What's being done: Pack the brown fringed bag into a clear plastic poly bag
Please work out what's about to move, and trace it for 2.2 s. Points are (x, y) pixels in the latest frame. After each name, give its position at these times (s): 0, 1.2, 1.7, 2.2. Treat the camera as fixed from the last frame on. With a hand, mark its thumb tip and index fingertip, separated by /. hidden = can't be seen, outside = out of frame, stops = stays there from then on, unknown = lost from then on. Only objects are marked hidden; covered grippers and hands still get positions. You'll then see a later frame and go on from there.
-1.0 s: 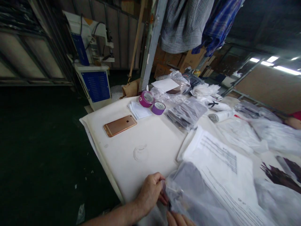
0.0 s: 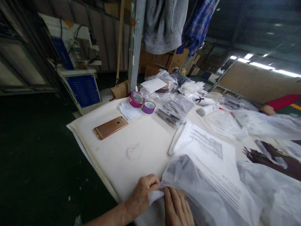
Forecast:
clear plastic poly bag: (193, 193) (198, 203) (202, 200) (203, 203)
dark fringed bag with tag: (195, 191) (203, 202) stops

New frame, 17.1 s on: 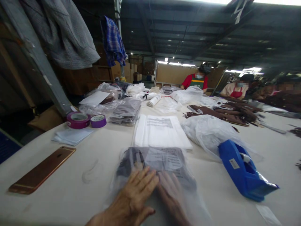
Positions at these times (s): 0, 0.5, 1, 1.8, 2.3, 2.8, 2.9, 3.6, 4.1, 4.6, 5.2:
clear plastic poly bag: (154, 185) (157, 188) (156, 183) (159, 196) (158, 191) (160, 180) (160, 180) (160, 178) (160, 177) (159, 171) (159, 170)
dark fringed bag with tag: (154, 169) (157, 172) (156, 167) (159, 172) (159, 172) (159, 172) (159, 172) (161, 170) (162, 170) (162, 165) (161, 163)
left hand: (153, 210)/(160, 187) (149, 201)/(165, 184) (148, 201)/(162, 189) (100, 223)/(125, 217) outside/(118, 216) (117, 183)/(116, 194) (120, 178)/(113, 194) (129, 170)/(129, 161) (165, 187)/(172, 170) (168, 186)/(176, 170) (166, 186)/(173, 171)

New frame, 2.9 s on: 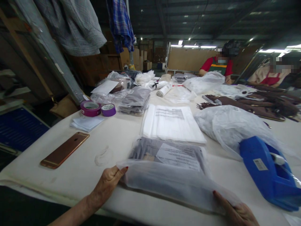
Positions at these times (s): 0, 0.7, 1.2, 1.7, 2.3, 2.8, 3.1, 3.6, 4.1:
clear plastic poly bag: (168, 172) (169, 170) (168, 169) (168, 164) (167, 162) (165, 164) (166, 170) (164, 168) (162, 168)
dark fringed bag with tag: (167, 163) (170, 163) (171, 163) (171, 157) (170, 156) (169, 157) (168, 161) (165, 158) (163, 159)
piece of clear tape: hidden hidden hidden hidden outside (288, 207) (260, 201) (191, 165) (196, 162)
left hand: (128, 166)/(122, 179) (137, 159)/(137, 150) (174, 179)/(182, 163) (177, 178)/(186, 165) (174, 178)/(183, 164) (173, 176)/(183, 164) (176, 180)/(181, 163) unknown
right hand: (212, 192)/(213, 204) (207, 189)/(202, 186) (216, 184)/(220, 196) outside outside unknown

